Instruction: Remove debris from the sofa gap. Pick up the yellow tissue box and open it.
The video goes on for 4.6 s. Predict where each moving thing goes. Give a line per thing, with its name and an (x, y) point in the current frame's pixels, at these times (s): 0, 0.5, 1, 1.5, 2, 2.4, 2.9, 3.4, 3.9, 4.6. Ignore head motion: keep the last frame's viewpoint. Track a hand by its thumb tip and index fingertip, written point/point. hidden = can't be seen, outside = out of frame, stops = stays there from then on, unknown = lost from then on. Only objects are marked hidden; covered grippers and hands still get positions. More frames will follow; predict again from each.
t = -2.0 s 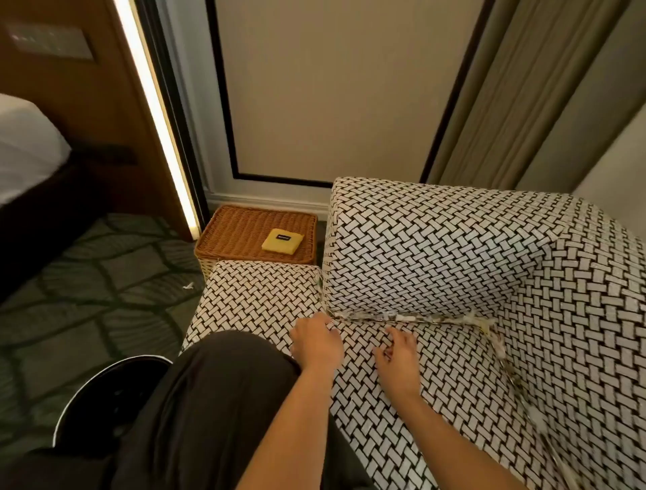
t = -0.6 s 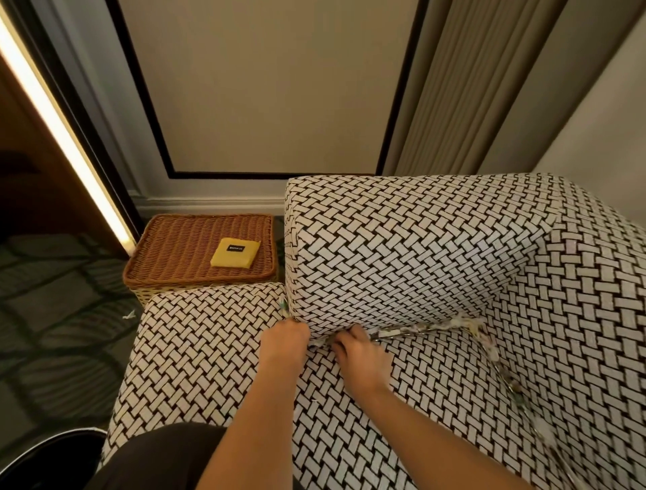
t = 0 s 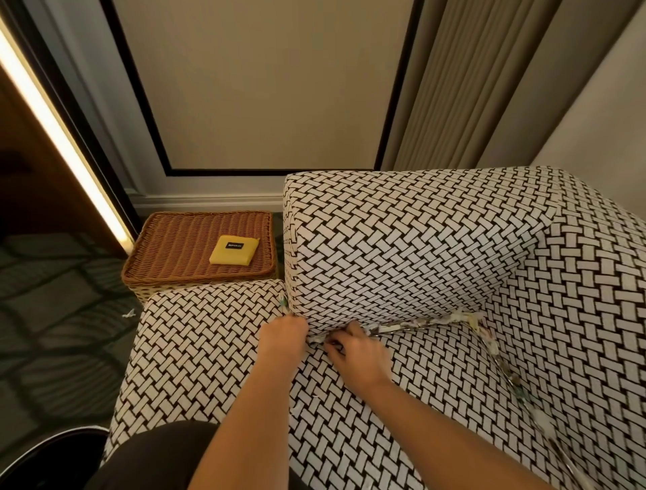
yellow zip pouch with black label: (234, 251) (234, 251) (234, 251) (234, 251) (234, 251) (230, 249) (236, 250) (202, 251) (205, 281) (268, 324)
left hand: (299, 335)/(297, 327) (299, 344)/(299, 337) (309, 346)/(319, 358) (241, 313)/(232, 327) (187, 295)/(197, 305) (183, 281)/(190, 302) (182, 275)/(187, 299) (167, 287)/(181, 295) (148, 292)/(152, 286) (195, 367)/(202, 346)
right hand: (325, 340)/(330, 335) (341, 333)/(339, 337) (325, 352)/(314, 349) (240, 306)/(234, 322) (220, 262)/(220, 277) (222, 249)/(235, 244) (239, 260)/(244, 262) (211, 258)/(214, 258) (219, 310)/(217, 315) (291, 351)/(283, 350)

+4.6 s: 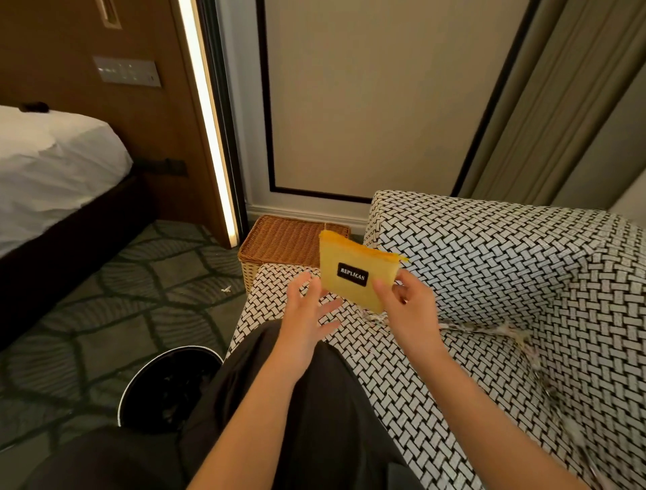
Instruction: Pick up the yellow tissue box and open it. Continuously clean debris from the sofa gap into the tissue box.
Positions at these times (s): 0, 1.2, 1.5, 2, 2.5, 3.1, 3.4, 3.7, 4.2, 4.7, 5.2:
yellow zip pouch with black label: (356, 272) (331, 295) (323, 304) (332, 305) (328, 309) (321, 314) (317, 314) (320, 315) (321, 316) (323, 320) (330, 322)
small silver coin: hidden hidden hidden hidden hidden hidden hidden hidden (363, 318) (356, 319) (347, 321)
left hand: (321, 273)/(321, 270) (311, 248)/(323, 267) (316, 257)/(316, 280) (333, 260)/(328, 292) (330, 267)/(316, 295) (322, 276)/(300, 285) (315, 277)/(296, 287) (325, 277)/(299, 287) (327, 277)/(305, 291) (334, 284)/(312, 291) (354, 287)/(329, 301)
right hand: (374, 277)/(369, 276) (345, 288)/(337, 270) (341, 283)/(335, 297) (344, 277)/(333, 275) (379, 301)/(372, 299) (352, 302)/(355, 303) (350, 303)/(354, 303) (352, 307)/(353, 312) (356, 317)/(366, 316) (362, 317)/(362, 323) (349, 317)/(343, 322)

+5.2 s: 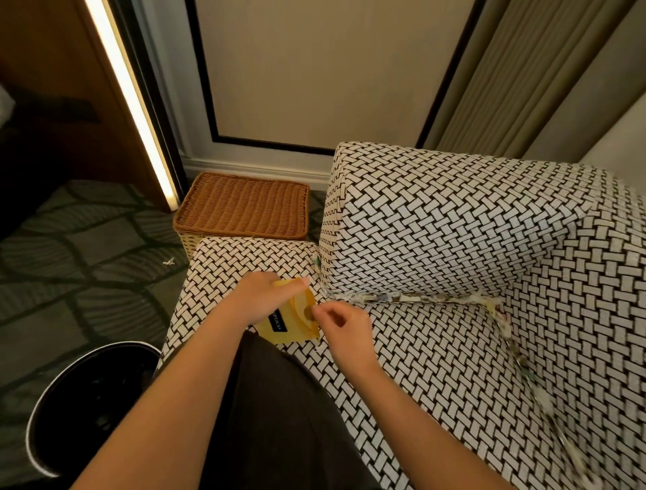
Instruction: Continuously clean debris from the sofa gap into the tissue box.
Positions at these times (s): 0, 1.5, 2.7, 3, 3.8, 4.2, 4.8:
yellow zip pouch with black label: (288, 314) (321, 318) (322, 320) (322, 319) (324, 321) stops
small silver coin: hidden hidden hidden hidden (387, 311) (344, 309) hidden
left hand: (315, 273)/(286, 286) (338, 281)/(317, 301) (339, 284)/(310, 279) (343, 283)/(312, 287) (343, 287)/(310, 288) stops
right hand: (311, 308)/(304, 315) (374, 293)/(381, 300) (383, 304)/(388, 294) (380, 302)/(381, 295) (388, 313)/(386, 311) (344, 307)/(339, 313) (394, 311)/(401, 296)

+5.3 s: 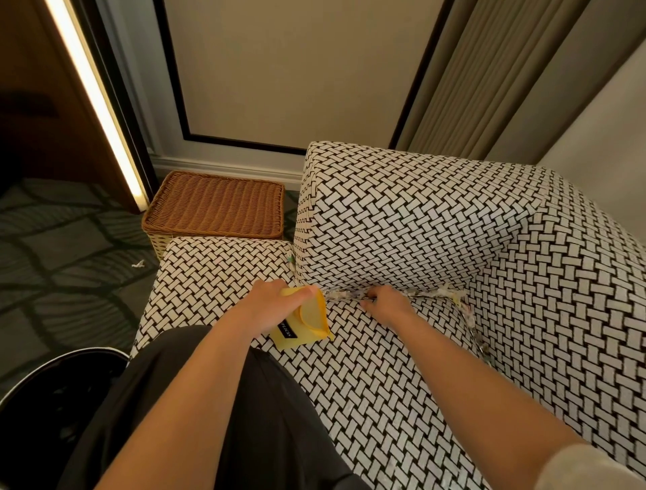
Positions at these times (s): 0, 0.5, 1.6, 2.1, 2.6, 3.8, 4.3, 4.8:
yellow zip pouch with black label: (302, 320) (306, 322) (328, 324) stops
left hand: (314, 285)/(286, 280) (322, 293)/(294, 298) (337, 293)/(316, 293) (335, 293)/(315, 292) (334, 292)/(312, 290) (330, 287)/(310, 285) (330, 287)/(312, 288) (332, 295)/(311, 294)
right hand: (361, 300)/(366, 291) (371, 304)/(371, 307) (377, 316)/(381, 300) (374, 301)/(379, 296) (375, 298)/(373, 295) (389, 301)/(392, 293) (389, 295)/(397, 297) (394, 294)/(400, 295)

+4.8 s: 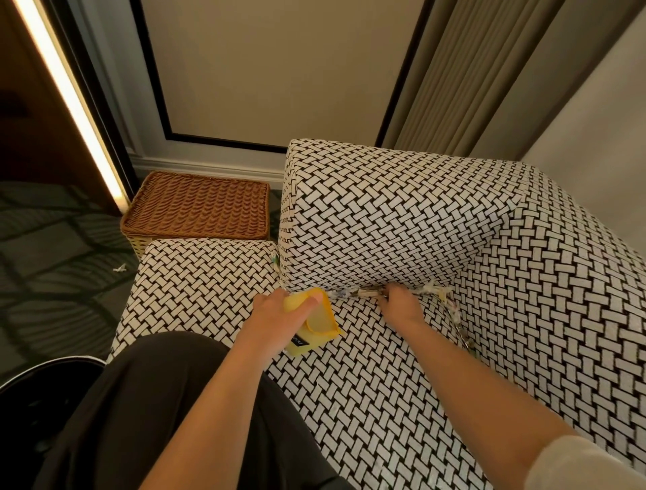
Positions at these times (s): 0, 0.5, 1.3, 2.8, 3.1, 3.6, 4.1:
yellow zip pouch with black label: (311, 322) (339, 335) (348, 337) (350, 339) stops
left hand: (315, 295)/(295, 295) (332, 307)/(327, 327) (337, 309)/(327, 321) (339, 308)/(321, 313) (343, 309)/(315, 311) (341, 309)/(320, 314) (342, 309)/(327, 316)
right hand: (380, 292)/(386, 293) (383, 300)/(376, 304) (390, 293)/(400, 292) (401, 309)/(411, 297) (404, 295)/(412, 291) (398, 290)/(409, 292) (397, 298)/(402, 294)

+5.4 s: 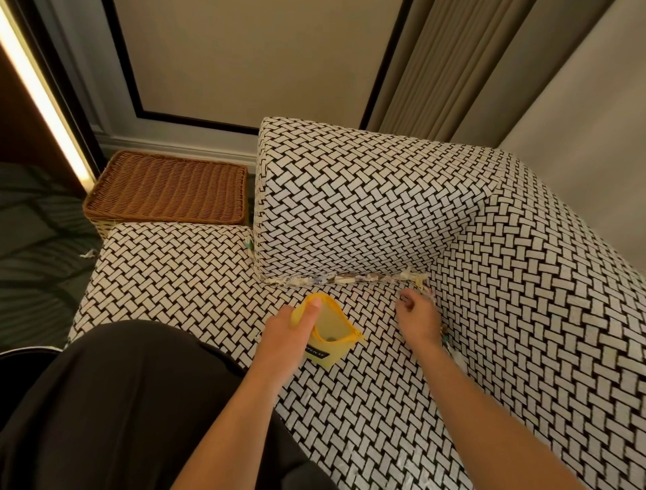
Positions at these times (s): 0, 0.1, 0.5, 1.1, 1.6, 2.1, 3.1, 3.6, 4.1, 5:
small silver coin: hidden hidden hidden (393, 287) (349, 298) hidden hidden hidden hidden hidden
left hand: (316, 295)/(297, 301) (317, 295)/(293, 298) (315, 296)/(314, 312) (314, 295)/(301, 302) (316, 296)/(309, 315) (315, 294)/(299, 299) (317, 296)/(304, 305) (317, 294)/(310, 314) stops
right hand: (402, 299)/(401, 290) (400, 289)/(399, 281) (387, 276)/(394, 277) (391, 289)/(394, 288) (350, 296)/(342, 300) (395, 295)/(402, 283) (392, 281)/(393, 281) (384, 280)/(387, 279) (376, 277)/(385, 280) (391, 295)/(383, 294)

